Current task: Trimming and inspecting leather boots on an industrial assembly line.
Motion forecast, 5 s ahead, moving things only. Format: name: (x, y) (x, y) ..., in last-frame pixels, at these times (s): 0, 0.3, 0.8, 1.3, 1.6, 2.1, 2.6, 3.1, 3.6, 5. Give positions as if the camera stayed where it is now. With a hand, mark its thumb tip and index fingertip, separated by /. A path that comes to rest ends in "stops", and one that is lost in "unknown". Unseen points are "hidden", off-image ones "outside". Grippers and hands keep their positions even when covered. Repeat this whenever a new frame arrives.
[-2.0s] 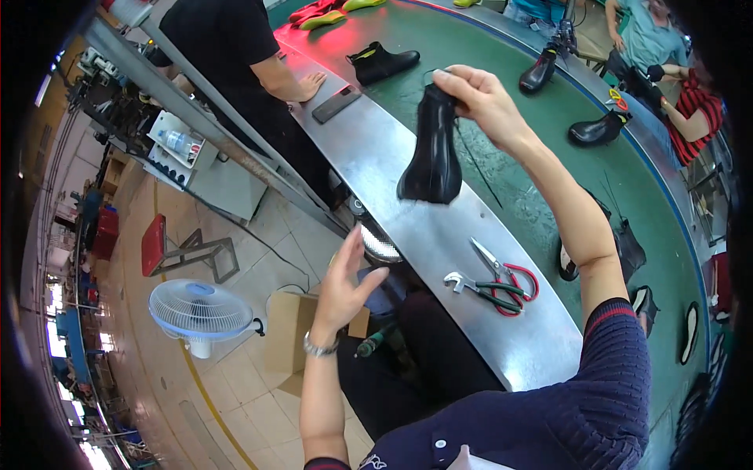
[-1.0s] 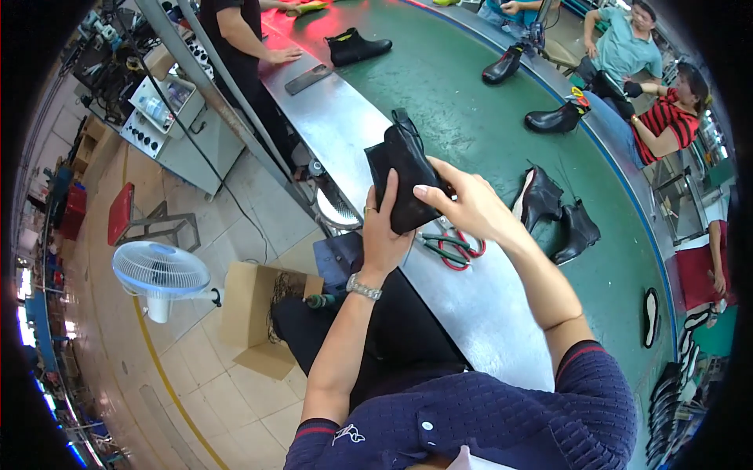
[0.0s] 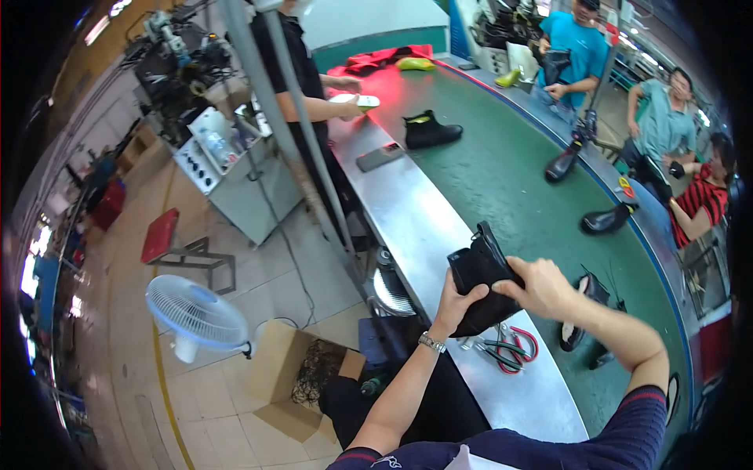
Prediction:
black leather ankle boot with white insole: (485, 286) (474, 289) (471, 294) (474, 319) (465, 319) (411, 395) (379, 426) (374, 424) (375, 429) (356, 422)
red-handled scissors: (512, 345) (512, 345) (512, 345) (512, 345) (512, 345) (512, 345) (512, 345) (512, 345) (497, 337) (500, 344)
green-handled lasting pliers: (491, 349) (491, 349) (491, 349) (491, 349) (491, 349) (491, 349) (491, 349) (479, 329) (472, 340) (472, 340)
piece of black string: hidden hidden hidden hidden hidden (370, 375) (351, 393) (350, 393) (359, 398) (283, 448)
left hand: (484, 287)/(468, 261) (469, 331)/(460, 274) (457, 337)/(454, 289) (465, 353)/(461, 309) (463, 349)/(460, 307) (357, 343)/(349, 324) (347, 367)/(345, 360) (346, 379)/(338, 367) (355, 406)/(347, 395) (268, 450)/(270, 438)
right hand: (497, 291)/(510, 270) (479, 326)/(495, 268) (475, 344)/(482, 290) (482, 324)/(465, 295) (471, 317)/(459, 287) (442, 432)/(441, 374) (401, 458)/(407, 419) (484, 336)/(492, 318) (494, 335)/(505, 322) (500, 353)/(512, 345)

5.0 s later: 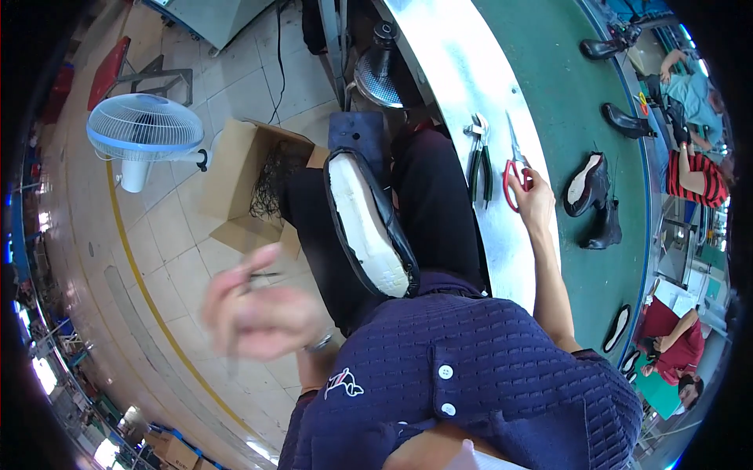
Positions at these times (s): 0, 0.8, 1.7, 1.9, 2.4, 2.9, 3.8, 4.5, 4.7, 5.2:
black leather ankle boot with white insole: (369, 223) (376, 223) (381, 230) (377, 228) (386, 221) (379, 217) (408, 131) (406, 139) (400, 138) (400, 138)
green-handled lasting pliers: (479, 155) (414, 188) (393, 188) (389, 167) (365, 153) (343, 132) (479, 162) (450, 132) (461, 76) (459, 100)
left hand: (231, 289)/(231, 267) (342, 173)/(335, 157) (346, 158)/(346, 149) (344, 163)/(340, 149) (343, 165)/(338, 146) (346, 204)/(310, 178) (411, 96)/(400, 102) (422, 159)/(409, 113) (422, 156)/(412, 115) (420, 153)/(408, 119)
right hand: (510, 178)/(522, 176) (421, 216)/(410, 170) (403, 210)/(389, 165) (404, 197)/(377, 145) (387, 178)/(360, 127) (371, 168)/(342, 112) (478, 176)/(470, 142) (471, 155)/(453, 119) (469, 112)/(460, 66) (463, 118)/(457, 77)

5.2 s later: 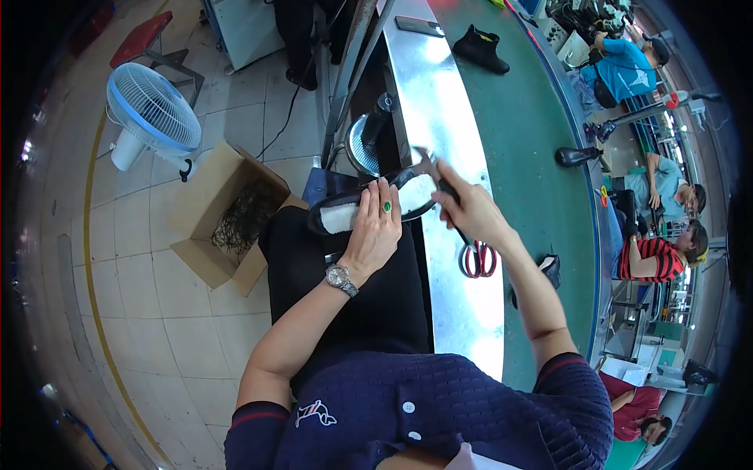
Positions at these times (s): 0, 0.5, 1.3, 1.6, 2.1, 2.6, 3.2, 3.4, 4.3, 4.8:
black leather ankle boot with white insole: (376, 203) (375, 205) (385, 205) (378, 205) (379, 207) (384, 204) (386, 209) (377, 234) (333, 268) (333, 269)
green-handled lasting pliers: (438, 179) (427, 188) (418, 229) (421, 187) (397, 194) (388, 199) (372, 205) (419, 183) (330, 285) (335, 280)
left hand: (392, 219)/(391, 186) (394, 216)/(392, 186) (372, 221)/(373, 185) (369, 222)/(373, 190) (369, 223)/(378, 195) (377, 230)/(373, 195) (346, 240)/(351, 199) (345, 252)/(345, 194) (316, 291)/(309, 280) (318, 257)/(319, 230)
right hand: (438, 195)/(441, 159) (432, 202)/(433, 166) (417, 243)/(409, 213) (427, 222)/(420, 178) (416, 217)/(408, 170) (407, 220)/(403, 175) (386, 232)/(386, 187) (423, 221)/(425, 183) (365, 303)/(332, 273) (364, 296)/(325, 262)

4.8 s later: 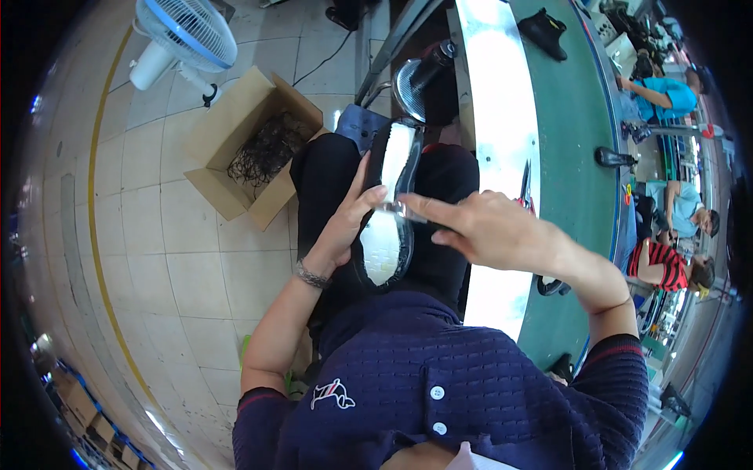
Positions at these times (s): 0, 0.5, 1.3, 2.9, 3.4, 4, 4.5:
black leather ankle boot with white insole: (389, 202) (386, 204) (390, 204) (396, 211) (409, 242) (421, 258) (423, 254)
green-handled lasting pliers: (406, 211) (398, 164) (378, 198) (484, 162) (475, 290) (467, 304) (466, 297)
left hand: (382, 185)/(375, 159) (387, 200)/(373, 162) (377, 222)/(367, 189) (415, 227)/(391, 165) (398, 300)/(387, 199) (439, 238)/(410, 212) (442, 227)/(414, 211)
right hand: (433, 234)/(400, 188) (420, 187)/(391, 144) (418, 221)/(385, 171) (455, 186)/(446, 139) (464, 290)/(456, 296) (448, 293)/(457, 325) (442, 293)/(463, 322)

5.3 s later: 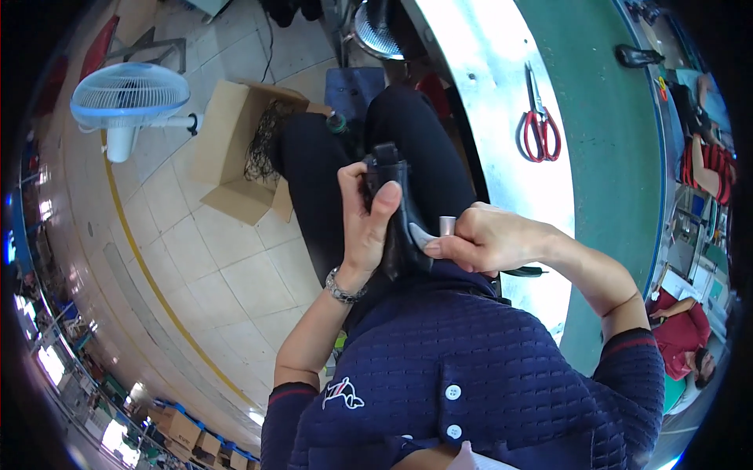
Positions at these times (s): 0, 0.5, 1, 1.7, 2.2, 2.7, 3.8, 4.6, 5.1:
black leather ankle boot with white insole: (397, 215) (401, 205) (419, 221) (460, 236) (484, 214) (453, 238) (529, 190) (522, 254) (531, 242)
green-handled lasting pliers: (459, 249) (512, 179) (535, 209) stops
left hand: (389, 184)/(372, 171) (385, 177)/(381, 158) (426, 207)/(399, 172) (423, 285)/(451, 172) (466, 210)/(450, 160) (420, 179)/(425, 180) (509, 302)/(561, 266) (497, 372)/(545, 309) (534, 345)/(561, 294)
right hand: (423, 248)/(478, 267) (512, 195)/(516, 175) (420, 181)/(425, 179) (482, 318)/(488, 260) (479, 243)/(474, 205) (461, 249)/(454, 221) (528, 114)/(487, 99) (504, 160)/(486, 147) (501, 119)/(484, 121)

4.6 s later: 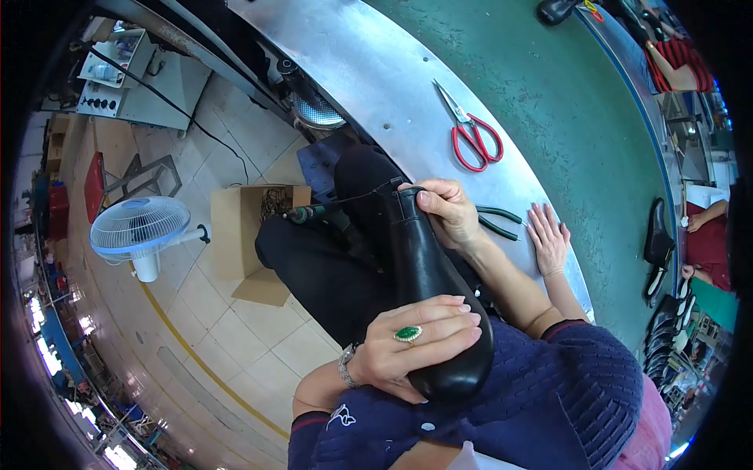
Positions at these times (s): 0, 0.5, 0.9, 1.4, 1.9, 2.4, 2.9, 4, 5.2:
black leather ankle boot with white insole: (433, 288) (432, 278) (363, 207) (387, 178) (390, 162) (440, 166) (574, 114) (588, 114) (588, 114)
black leather ankle boot: hidden hidden hidden hidden hidden hidden hidden (647, 73) (577, 74)
left hand: (439, 390)/(472, 328) (471, 361)/(484, 310) (326, 121)/(341, 116) (336, 124)/(347, 105) (412, 189)/(377, 142) (420, 196)/(378, 136) (308, 234)/(306, 219) (336, 247)/(332, 239) (412, 215)/(419, 217)
right hand: (418, 201)/(400, 197) (401, 167)/(388, 176) (432, 178)/(376, 164) (428, 142)/(383, 156) (423, 133)/(388, 146) (442, 150)/(422, 149) (598, 122)/(575, 110) (462, 119)/(457, 115) (584, 75)/(592, 88)

